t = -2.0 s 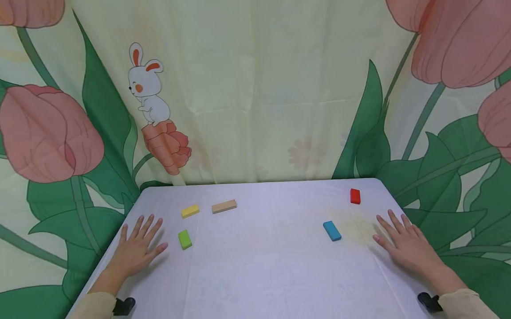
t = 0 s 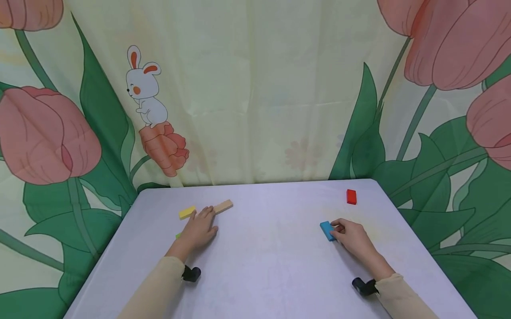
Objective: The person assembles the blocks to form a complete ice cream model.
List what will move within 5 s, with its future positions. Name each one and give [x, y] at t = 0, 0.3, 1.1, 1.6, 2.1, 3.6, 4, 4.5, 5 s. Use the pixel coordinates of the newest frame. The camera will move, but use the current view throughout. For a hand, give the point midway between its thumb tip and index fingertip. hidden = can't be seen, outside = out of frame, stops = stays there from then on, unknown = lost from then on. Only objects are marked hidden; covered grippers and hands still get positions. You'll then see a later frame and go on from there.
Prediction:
long plain wooden block: [221, 207] [221, 206] [223, 219] [229, 226] [235, 235] [262, 251] [267, 255] [274, 258] [278, 261]
blue block: [328, 230] [328, 230] [328, 230] [328, 230] [328, 230] [321, 228] [316, 227] [307, 227] [299, 228]
left hand: [218, 220] [217, 222] [225, 232] [230, 235] [237, 243] [264, 260] [269, 264] [276, 268] [281, 272]
right hand: [335, 230] [336, 230] [336, 231] [336, 231] [336, 230] [329, 227] [323, 226] [314, 225] [305, 225]

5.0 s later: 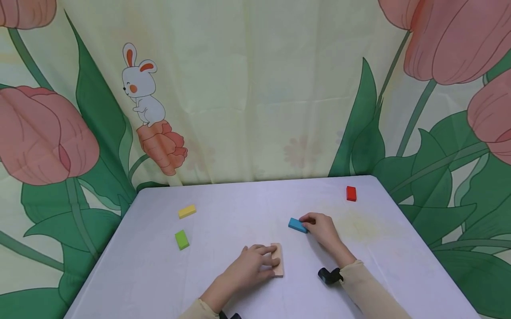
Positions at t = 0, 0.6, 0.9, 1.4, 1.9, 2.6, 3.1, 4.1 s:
blue block: [299, 226] [286, 228] [284, 229] [279, 231] [277, 233] [276, 233] [275, 233] [274, 238]
left hand: [280, 270] [283, 273] [283, 272] [283, 274] [283, 273] [265, 231] [265, 229] [268, 237]
right hand: [305, 223] [292, 225] [289, 226] [285, 228] [281, 230] [291, 229] [291, 228] [290, 233]

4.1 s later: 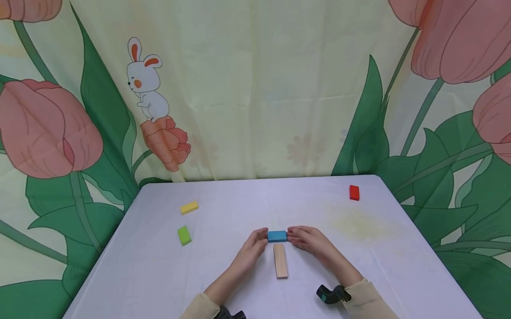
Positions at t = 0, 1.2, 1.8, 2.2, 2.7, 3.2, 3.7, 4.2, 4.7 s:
left hand: [271, 235] [281, 248] [287, 256] [287, 260] [286, 261] stops
right hand: [293, 231] [295, 235] [295, 235] [297, 234] [315, 222] [328, 212] [340, 206] [350, 199] [357, 198]

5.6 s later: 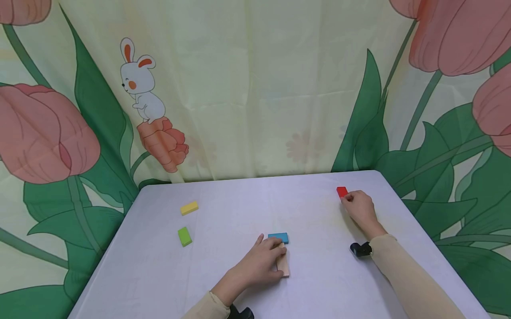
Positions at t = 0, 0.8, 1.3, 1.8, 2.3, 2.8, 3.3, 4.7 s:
red block: [343, 193] [328, 197] [314, 201] [302, 206] [293, 210] [285, 216] [280, 220] [276, 224]
left hand: [288, 263] [287, 265] [287, 265] [287, 265] [287, 265] [287, 265] [288, 265] [276, 230]
right hand: [348, 200] [337, 203] [323, 205] [312, 209] [303, 214] [295, 219] [289, 223] [295, 217]

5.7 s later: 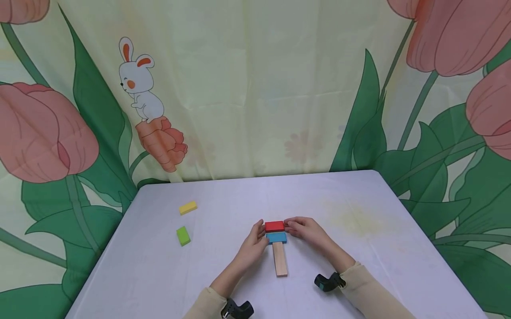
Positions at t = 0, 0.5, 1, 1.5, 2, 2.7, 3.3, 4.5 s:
yellow block: [188, 207] [188, 207] [188, 207] [188, 207] [188, 207] [188, 207] [191, 205] [206, 204]
left hand: [269, 229] [271, 233] [272, 234] [265, 235] [235, 218] [197, 205] [190, 211] [208, 212]
right hand: [289, 224] [289, 226] [290, 227] [285, 231] [278, 253] [279, 255] unknown

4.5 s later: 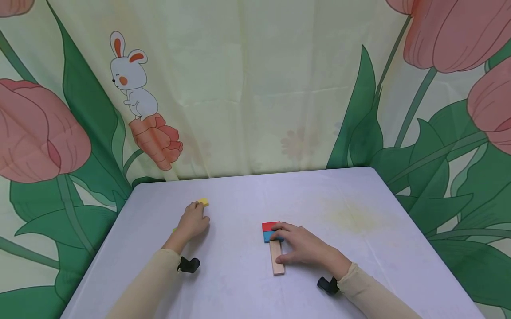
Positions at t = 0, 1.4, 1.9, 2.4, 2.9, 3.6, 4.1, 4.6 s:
yellow block: [201, 203] [237, 204] [243, 205] [253, 206] [260, 208] [268, 211] stops
left hand: [205, 211] [239, 214] [245, 215] [255, 217] [263, 218] [271, 221] [266, 215] [260, 214]
right hand: [276, 252] [276, 253] [275, 253] [276, 253] [276, 252] [277, 252] [276, 252] [276, 225]

